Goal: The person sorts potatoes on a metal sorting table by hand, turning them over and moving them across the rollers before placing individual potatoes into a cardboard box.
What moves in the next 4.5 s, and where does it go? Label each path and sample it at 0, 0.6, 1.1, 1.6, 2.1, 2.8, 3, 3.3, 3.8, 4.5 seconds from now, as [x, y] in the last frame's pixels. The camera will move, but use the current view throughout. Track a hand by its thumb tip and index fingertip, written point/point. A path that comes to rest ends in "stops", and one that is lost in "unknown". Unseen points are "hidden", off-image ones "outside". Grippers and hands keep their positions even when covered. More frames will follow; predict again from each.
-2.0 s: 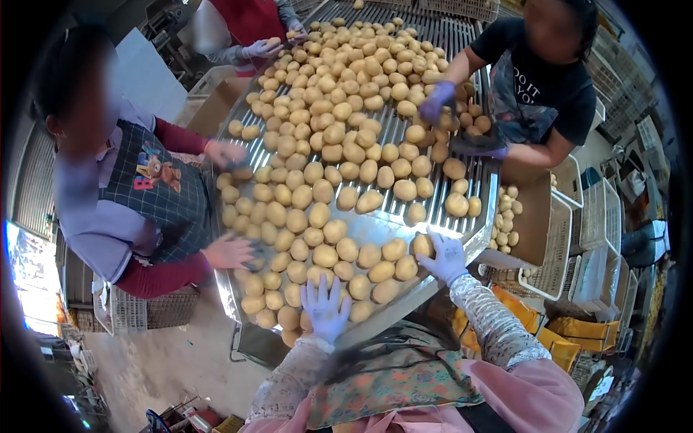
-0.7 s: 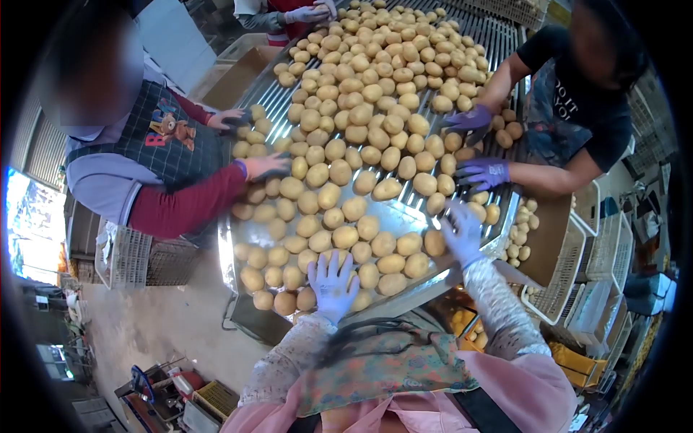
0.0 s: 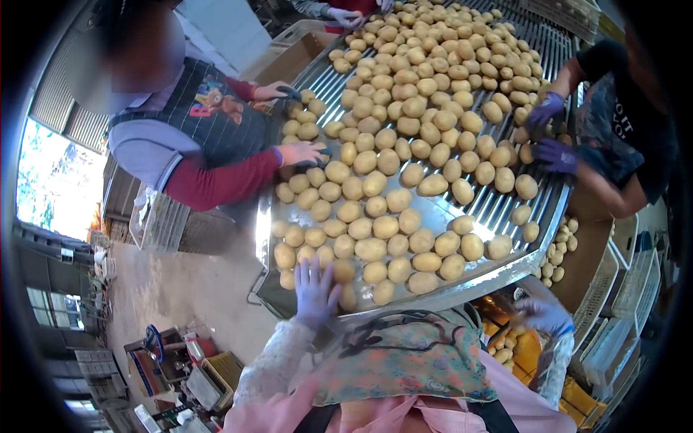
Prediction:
left hand: [339, 286]/[331, 262] [323, 286]/[312, 266] [348, 236]/[324, 216] [345, 305]/[336, 278] [360, 289]/[354, 260] [321, 300]/[318, 294] [310, 263]/[300, 250] [365, 284]/[363, 261] [348, 235]/[345, 213] [350, 255]/[328, 233]
right hand: [522, 324]/[514, 315] [392, 294]/[374, 270] [457, 216]/[456, 198] [412, 286]/[398, 259] [412, 297]/[399, 279] [403, 297]/[383, 277] [360, 308]/[333, 299] [402, 302]/[387, 298] [395, 284]/[389, 263] [531, 252]/[550, 235]

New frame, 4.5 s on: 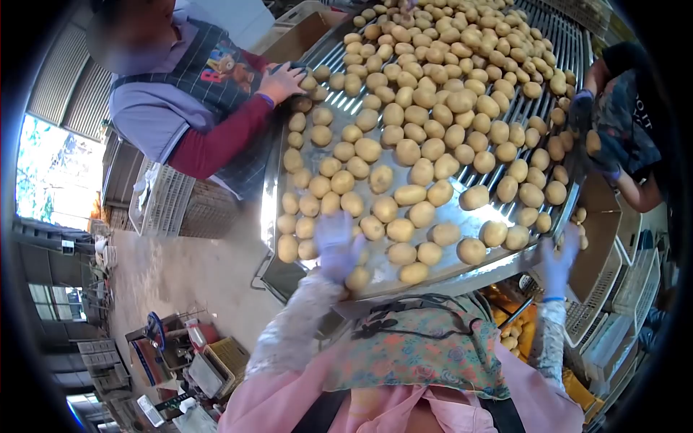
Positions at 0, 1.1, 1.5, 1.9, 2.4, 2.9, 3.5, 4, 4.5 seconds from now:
yellow potato: hidden hidden hidden [443, 234] [437, 230] [590, 234] hidden hidden hidden
yellow potato: hidden hidden hidden hidden hidden hidden hidden [464, 245] [576, 246]
left hand: [361, 239]/[338, 215] [342, 262]/[330, 238] [421, 252]/[414, 224] [328, 270]/[317, 247] [376, 241]/[360, 214] [351, 238]/[340, 215] [347, 281]/[341, 256] [372, 195]/[361, 176] [380, 279]/[385, 249]
right hand: [545, 241]/[564, 224] [483, 176]/[491, 148] [444, 217]/[439, 190] [386, 282]/[370, 266] [431, 219]/[435, 201] [579, 239]/[603, 223] [416, 280]/[404, 249] [445, 273]/[440, 262] [570, 239]/[580, 230]

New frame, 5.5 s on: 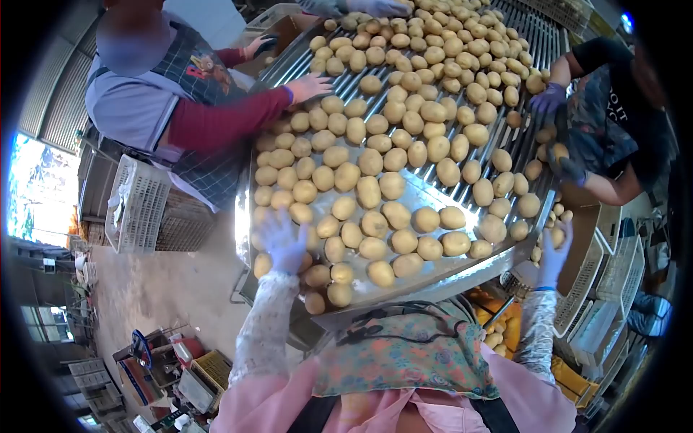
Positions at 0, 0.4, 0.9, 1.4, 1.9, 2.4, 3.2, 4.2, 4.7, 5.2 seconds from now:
yellow potato: hidden [383, 208] [370, 206] [412, 209] [547, 243] hidden hidden hidden hidden hidden
yellow potato: hidden hidden hidden hidden hidden [484, 242] [490, 228] hidden hidden hidden
yellow potato: hidden hidden hidden hidden hidden hidden hidden hidden [426, 263] [440, 260]
left hand: [306, 228]/[286, 210] [366, 286]/[361, 256] [355, 281]/[336, 254] [390, 221]/[383, 190] [393, 169]/[385, 145] [350, 282]/[348, 256] [304, 246]/[283, 234] [358, 256]/[351, 230] [323, 242]/[318, 223] [422, 232]/[411, 206]
right hand: [542, 234]/[560, 223] [450, 261]/[447, 228] [377, 209]/[370, 200] [413, 224]/[409, 194] [529, 251]/[543, 235] [540, 239]/[552, 228] [479, 233]/[485, 217] [405, 254]/[399, 224] [348, 306]/[332, 291] [453, 249]/[453, 228]

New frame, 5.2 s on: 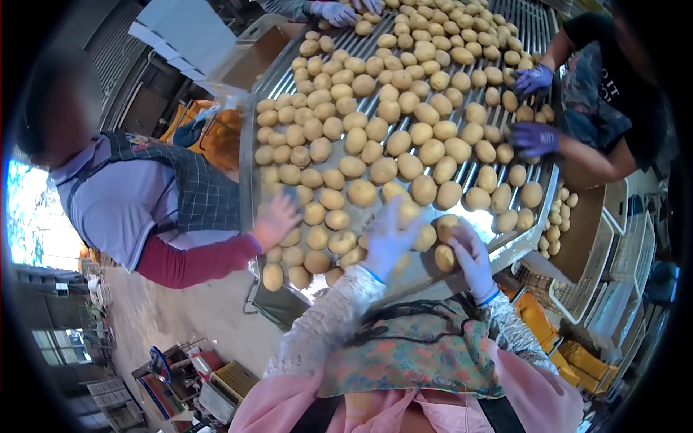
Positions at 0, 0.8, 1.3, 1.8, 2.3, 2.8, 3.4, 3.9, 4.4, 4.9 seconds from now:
left hand: [424, 231]/[411, 206] [373, 263]/[355, 238] [335, 265]/[317, 244] [381, 218]/[352, 198] [349, 267]/[333, 246] [321, 255]/[307, 235] [351, 298]/[342, 273] [326, 266]/[308, 242] [395, 259]/[388, 228] [381, 277]/[357, 250]
right hand: [456, 246]/[455, 224] [473, 229]/[477, 200] [366, 291]/[352, 271] [476, 199]/[491, 178] [524, 184]/[533, 159] [526, 213]/[534, 192] [421, 276]/[401, 246] [405, 272]/[396, 262] [418, 194]/[414, 171] [395, 166]/[394, 143]

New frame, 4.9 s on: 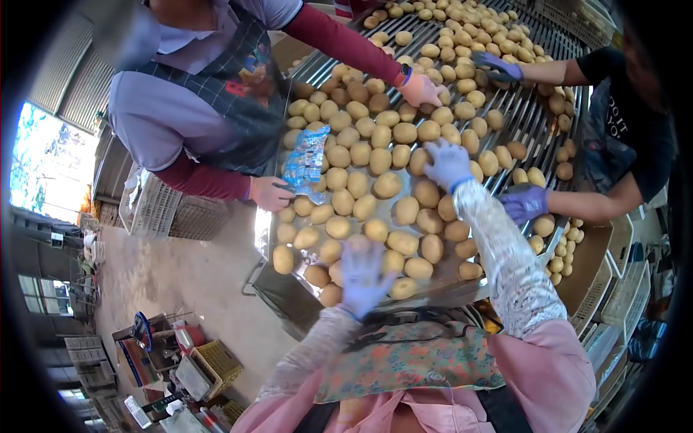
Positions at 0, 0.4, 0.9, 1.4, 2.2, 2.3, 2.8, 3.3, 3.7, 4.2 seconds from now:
yellow potato: [437, 158] [439, 185] [533, 245] hidden hidden hidden hidden hidden hidden hidden
yellow potato: hidden hidden hidden hidden [536, 228] [579, 245] hidden hidden hidden hidden
left hand: [391, 277]/[372, 247] [359, 257]/[358, 240] [407, 257]/[398, 227] [327, 272]/[312, 251] [392, 292]/[391, 261] [354, 271]/[344, 246] [350, 290]/[340, 261] [328, 204]/[314, 186] [445, 251]/[442, 217] [360, 290]/[359, 265]
right hand: [422, 173]/[424, 151] [439, 195]/[437, 175] [525, 257]/[538, 239] [374, 298]/[358, 279] [527, 229]/[542, 215] [565, 244]/[585, 237] [442, 264]/[431, 246] [450, 239]/[446, 224] [445, 128]/[450, 110] [449, 248]/[446, 225]

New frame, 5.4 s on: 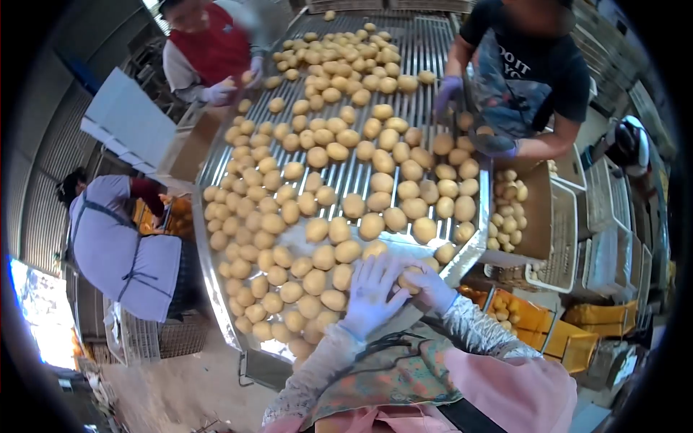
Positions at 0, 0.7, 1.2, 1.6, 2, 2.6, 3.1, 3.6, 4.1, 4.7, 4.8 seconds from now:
yellow potato: hidden hidden hidden hidden hidden [371, 225] [378, 224] [497, 208] hidden hidden hidden
yellow potato: hidden hidden hidden hidden hidden hidden hidden hidden [465, 208] [463, 170] [463, 168]
left hand: [396, 288]/[385, 259] [343, 299]/[321, 280] [271, 358]/[270, 356] [306, 311]/[284, 292] [354, 322]/[333, 297] [323, 321]/[308, 300] [363, 309]/[341, 284] [341, 290]/[311, 274] [327, 323]/[302, 306] [334, 286]/[310, 270] [342, 289]/[319, 270]
right hand: [409, 276]/[402, 257] [425, 250]/[418, 222] [335, 354]/[311, 348] [377, 270]/[374, 266] [370, 264]/[358, 239] [352, 344]/[339, 342] [378, 231]/[375, 210] [487, 215]/[491, 200] [423, 241]/[428, 225] [436, 187]/[436, 171] [433, 183]/[435, 174]

